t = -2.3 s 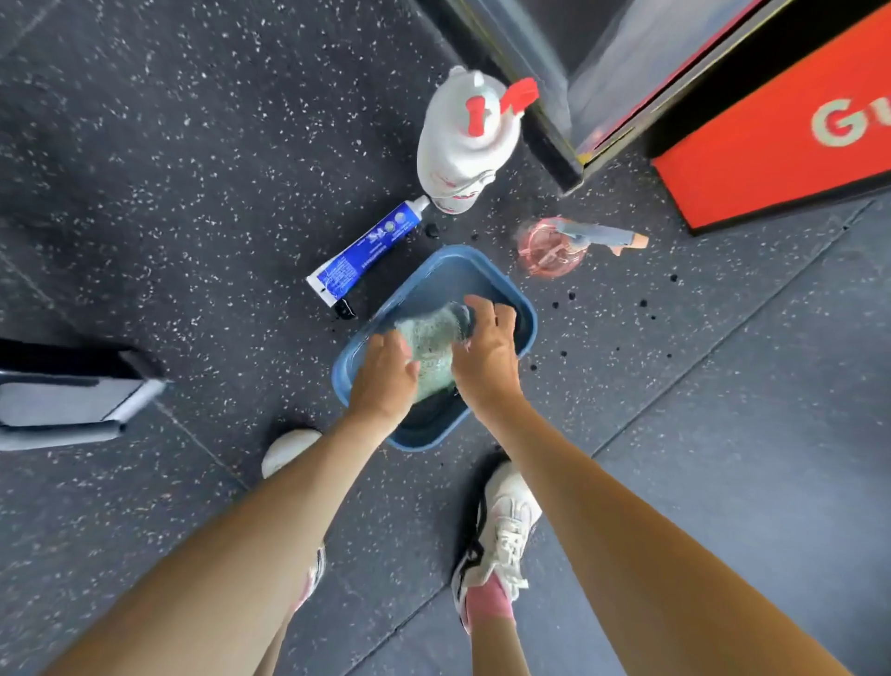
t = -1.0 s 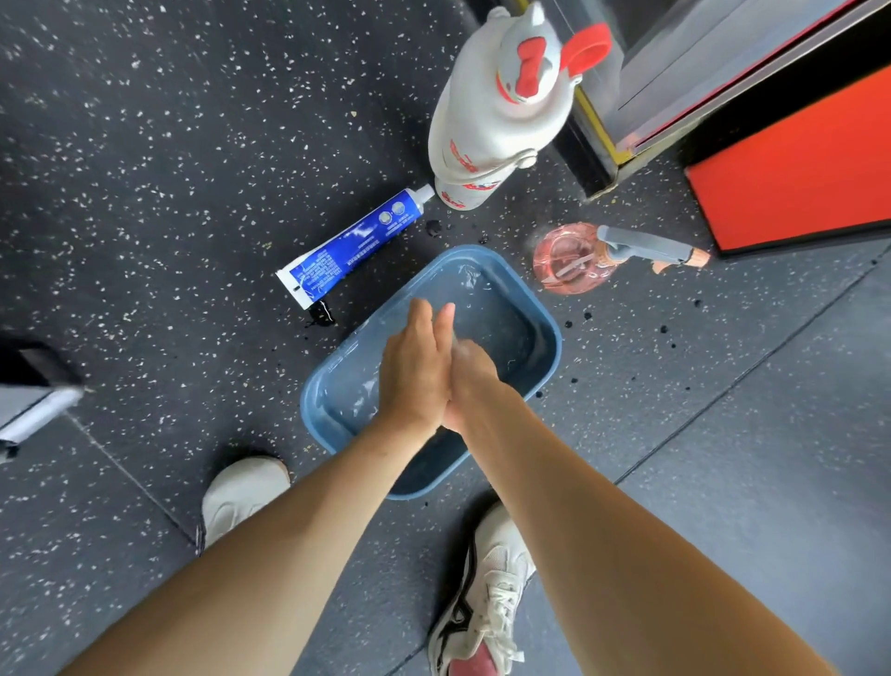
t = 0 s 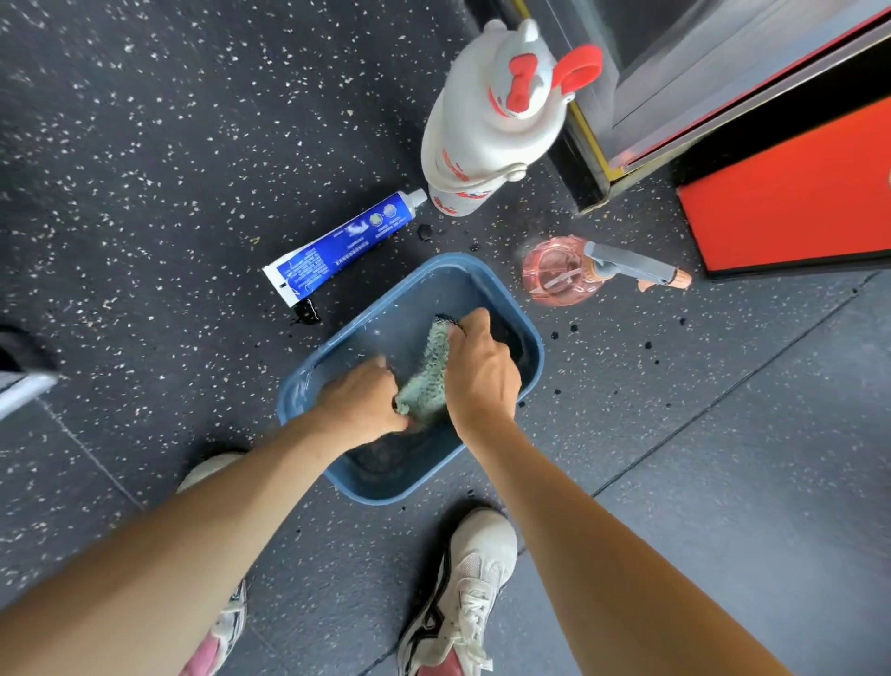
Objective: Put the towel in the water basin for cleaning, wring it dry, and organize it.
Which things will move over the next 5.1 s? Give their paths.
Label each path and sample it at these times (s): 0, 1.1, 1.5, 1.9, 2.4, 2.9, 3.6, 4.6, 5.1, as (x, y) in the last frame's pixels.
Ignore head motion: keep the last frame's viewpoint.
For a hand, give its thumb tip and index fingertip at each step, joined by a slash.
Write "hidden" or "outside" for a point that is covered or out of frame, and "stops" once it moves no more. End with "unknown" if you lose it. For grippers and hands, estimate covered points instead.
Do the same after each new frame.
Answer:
green knitted towel: (427, 376) (443, 339) (421, 403) (418, 366) (436, 362) (430, 362) (423, 362) (436, 376) (426, 338)
left hand: (405, 412)/(374, 414) (466, 324)/(439, 338) (413, 300)/(409, 334) (359, 381)/(361, 381) (463, 353)/(440, 411) (448, 297)/(441, 326) (383, 389)/(377, 334) (441, 338)/(441, 334) (408, 308)/(391, 321)
right hand: (467, 322)/(471, 334) (413, 337)/(393, 337) (417, 362)/(398, 372) (456, 347)/(470, 340) (442, 335)/(426, 341) (436, 333)/(420, 344) (440, 343)/(455, 335) (465, 327)/(402, 350) (406, 362)/(407, 368)

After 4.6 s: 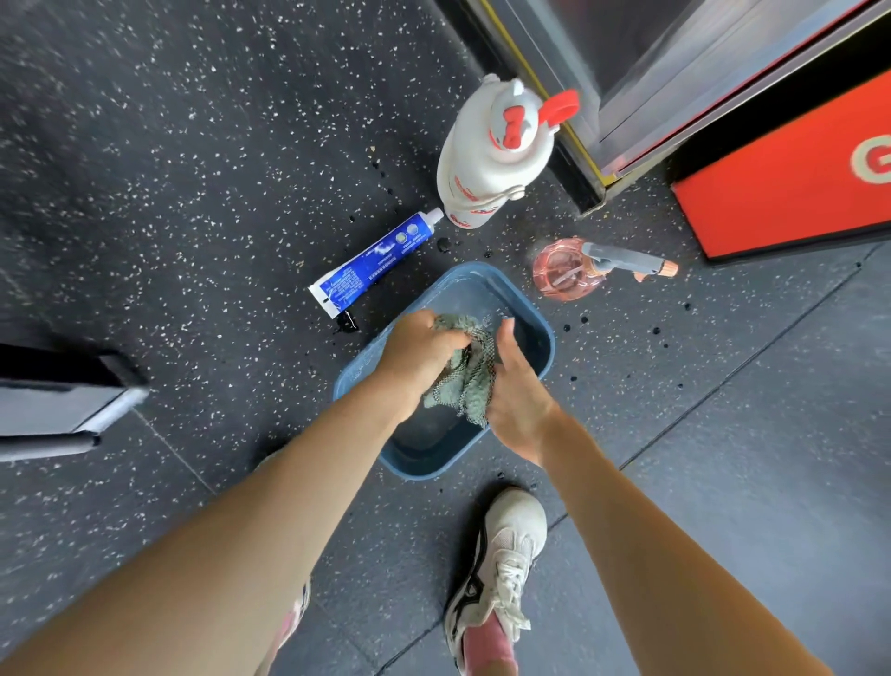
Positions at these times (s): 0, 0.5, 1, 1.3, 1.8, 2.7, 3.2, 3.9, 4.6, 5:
green knitted towel: (465, 368) (455, 336) (487, 368) (469, 408) (480, 407) (500, 404) (499, 397) (498, 387) hidden hidden
left hand: (467, 335)/(467, 332) (438, 312)/(424, 324) (427, 395)/(454, 358) (442, 385)/(471, 341) (450, 365)/(447, 362) (460, 383)/(463, 367) (453, 391)/(454, 394) (450, 401)/(475, 336) (441, 396)/(450, 381) (454, 411)/(448, 387)
right hand: (487, 325)/(435, 348) (439, 357)/(440, 363) (463, 357)/(459, 363) (451, 420)/(445, 400) (463, 357)/(463, 353) (476, 426)/(501, 403) (476, 354)/(469, 350) (462, 414)/(481, 411) (451, 366)/(461, 328) (491, 380)/(482, 352)

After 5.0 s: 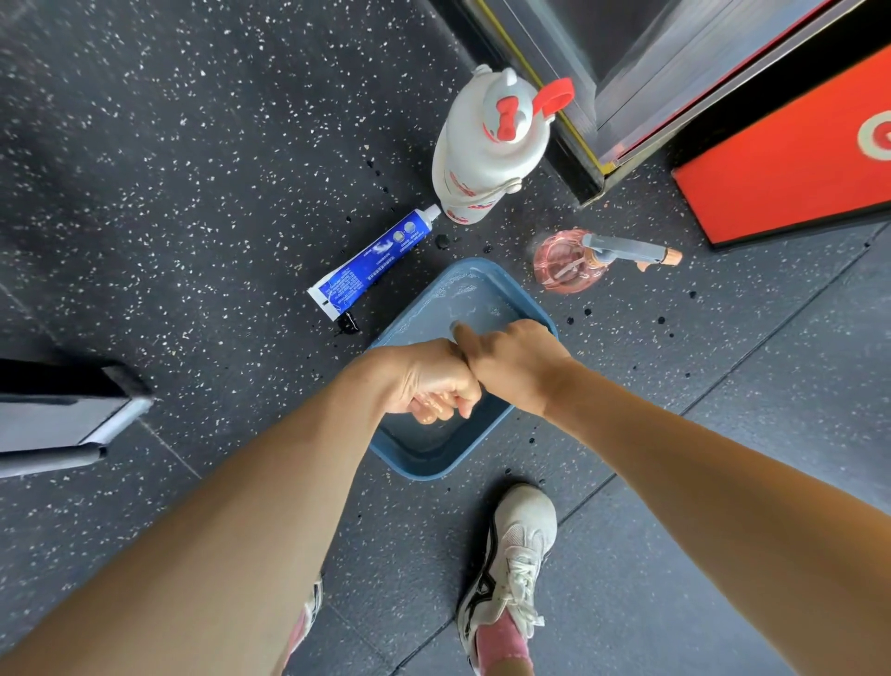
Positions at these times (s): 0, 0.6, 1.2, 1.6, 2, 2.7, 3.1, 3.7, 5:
green knitted towel: hidden (470, 360) (511, 354) (516, 389) (542, 368) (536, 402) (599, 417) (512, 432) (529, 390)
left hand: (458, 409)/(450, 385) (473, 349)/(474, 330) (493, 348)/(494, 302) (488, 414)/(544, 334) (513, 379)/(504, 335) (393, 428)/(410, 341) (620, 481)/(605, 434) (524, 431)/(501, 361) (439, 336)/(456, 367)
right hand: (495, 375)/(484, 348) (432, 408)/(447, 357) (532, 374)/(515, 358) (542, 326)/(514, 369) (554, 369)/(532, 332) (636, 407)/(613, 393) (688, 314)/(607, 347) (546, 435)/(527, 403) (576, 358)/(565, 340)

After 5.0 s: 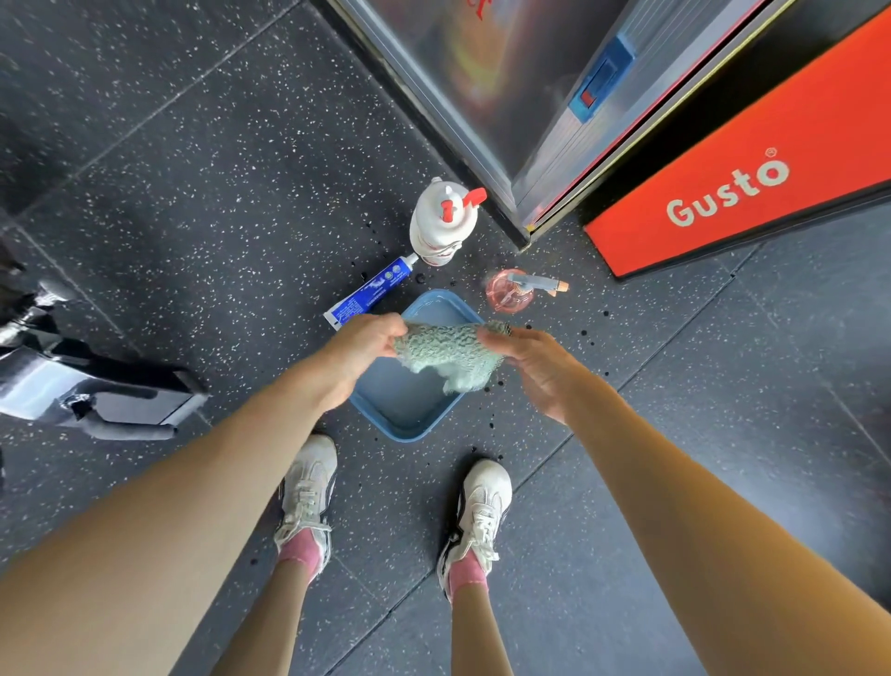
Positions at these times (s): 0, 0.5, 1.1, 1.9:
green knitted towel: (450, 353) (470, 371) (457, 398) (449, 398)
left hand: (405, 328)/(412, 341) (456, 352)/(442, 339) (435, 410)/(423, 405) (424, 415)/(393, 407)
right hand: (463, 331)/(473, 330) (467, 364)/(474, 353) (495, 395)/(482, 370) (498, 384)/(489, 366)

